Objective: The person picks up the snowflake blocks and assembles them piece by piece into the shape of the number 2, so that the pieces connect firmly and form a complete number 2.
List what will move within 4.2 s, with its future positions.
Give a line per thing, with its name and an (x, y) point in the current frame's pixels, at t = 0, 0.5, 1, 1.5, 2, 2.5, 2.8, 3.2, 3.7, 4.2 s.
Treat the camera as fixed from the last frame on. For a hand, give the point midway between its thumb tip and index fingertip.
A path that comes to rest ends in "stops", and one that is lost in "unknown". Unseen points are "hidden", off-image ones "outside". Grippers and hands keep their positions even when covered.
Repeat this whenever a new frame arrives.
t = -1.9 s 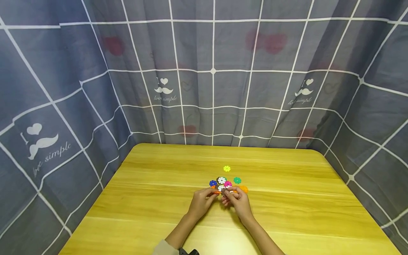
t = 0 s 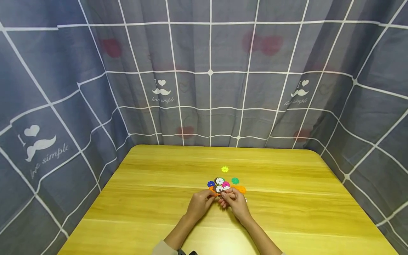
orange snowflake block: (215, 195) (215, 200) (211, 199) (210, 200) (209, 198) (210, 199) (209, 201) (209, 199) hidden hidden
orange snowflake block: (242, 190) (242, 190) (242, 189) (240, 190) (222, 194) (222, 196) (222, 197) (221, 194) (216, 194) hidden
right hand: (222, 196) (220, 197) (238, 189) (237, 191) (222, 198) (222, 201) (221, 203) (223, 198) (225, 194) (228, 191)

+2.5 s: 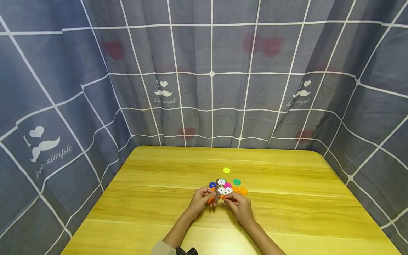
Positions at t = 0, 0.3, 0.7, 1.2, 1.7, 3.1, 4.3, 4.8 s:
orange snowflake block: (211, 200) (210, 202) (211, 200) hidden hidden hidden (202, 210) (203, 209)
white snowflake block: (228, 191) (228, 191) (228, 191) (228, 191) (229, 190) (222, 194) (216, 193) (217, 194)
right hand: (223, 202) (222, 203) (224, 199) (226, 195) (229, 192) (222, 196) stops

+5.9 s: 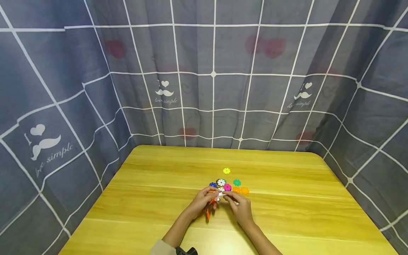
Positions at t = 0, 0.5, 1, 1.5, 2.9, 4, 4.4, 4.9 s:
orange snowflake block: (208, 214) (207, 215) (206, 214) (205, 214) (210, 223) (207, 225) (206, 225) (209, 227)
brown snowflake block: (209, 210) (209, 210) (208, 209) hidden (207, 218) (203, 219) (202, 218) (205, 222)
orange snowflake block: (212, 203) hidden hidden hidden (208, 212) stops
white snowflake block: (217, 198) hidden hidden hidden (211, 205) stops
white snowflake block: (221, 193) (214, 193) (214, 193) (214, 192) hidden (212, 199) stops
pink snowflake block: hidden (237, 198) (237, 197) (229, 198) (223, 195) (218, 197) stops
white snowflake block: hidden (235, 208) (235, 208) (235, 208) (235, 208) (226, 198) stops
right hand: (222, 198) (236, 199) (234, 198) (229, 197) (227, 195) (227, 202) stops

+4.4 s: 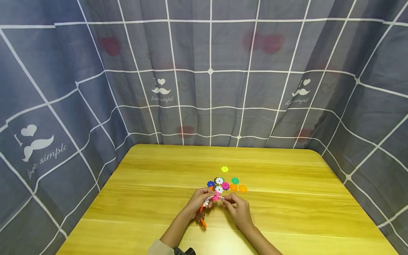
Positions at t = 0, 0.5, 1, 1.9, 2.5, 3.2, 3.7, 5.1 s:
orange snowflake block: (204, 224) (207, 226) (212, 228) (211, 227) (210, 228) (209, 227) (214, 232) (214, 231)
brown snowflake block: (200, 217) (203, 221) (205, 223) (204, 223) (205, 224) (203, 223) (206, 229) (207, 228)
orange snowflake block: (202, 210) (203, 212) (204, 215) (203, 215) (204, 216) (202, 215) (203, 221) (203, 221)
white snowflake block: (206, 203) (206, 204) (203, 208) (204, 207) (205, 208) (202, 207) (201, 213) (200, 213)
pink snowflake block: (215, 196) (215, 196) (212, 198) (212, 197) (212, 195) (210, 197) (207, 203) (207, 202)
white snowflake block: (222, 198) (222, 196) (217, 194) hidden hidden hidden (212, 198) (211, 196)
orange snowflake block: (243, 188) (243, 188) (237, 191) (226, 196) (224, 197) (221, 196) (217, 197) (218, 196)
orange snowflake block: (234, 187) (234, 187) (234, 187) (234, 187) (234, 187) (234, 187) (233, 187) (225, 196)
right hand: (222, 203) (222, 200) (229, 192) (227, 195) (225, 198) (224, 195) (229, 191) (225, 200)

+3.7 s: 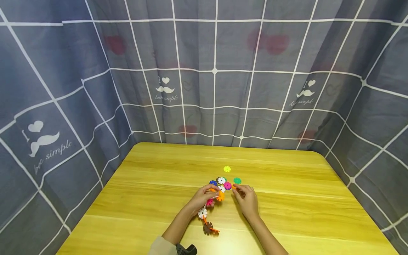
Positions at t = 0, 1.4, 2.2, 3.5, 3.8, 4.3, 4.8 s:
orange snowflake block: (236, 187) (228, 196) (226, 197) (225, 194) (225, 195) (223, 197) (220, 195)
right hand: (231, 191) (227, 200) (227, 202) (225, 198) (225, 201) (223, 202) (225, 190)

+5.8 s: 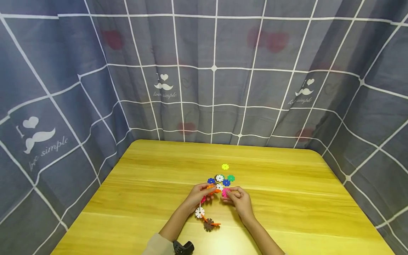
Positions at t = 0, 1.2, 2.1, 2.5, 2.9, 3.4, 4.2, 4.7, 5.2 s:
orange snowflake block: (204, 219) (204, 221) (206, 226) (206, 225) (204, 226) stops
white snowflake block: (200, 212) (200, 215) (200, 223) (200, 222) (198, 222) (197, 225) stops
white snowflake block: (200, 205) (200, 208) (198, 216) (198, 214) (196, 215) (195, 217) stops
pink snowflake block: (203, 200) (202, 202) (196, 209) (197, 208) (196, 209) (194, 210) (194, 209) (194, 210) (192, 212)
orange snowflake block: (211, 188) (209, 190) (204, 199) (204, 199) (204, 200) stops
orange snowflake block: (217, 191) (216, 195) (209, 196) (210, 196) (209, 197) (208, 198) (208, 196) (207, 196) hidden
pink snowflake block: (226, 193) (221, 194) (216, 193) (216, 193) (216, 195) (214, 197) (214, 196) stops
white snowflake block: (220, 186) (220, 186) (223, 191) (224, 192) (223, 194) (221, 196) (220, 195) (220, 193) (218, 191)
right hand: (225, 193) (222, 194) (224, 195) (225, 196) (223, 197) (222, 200) (220, 197) (220, 197) (223, 192)

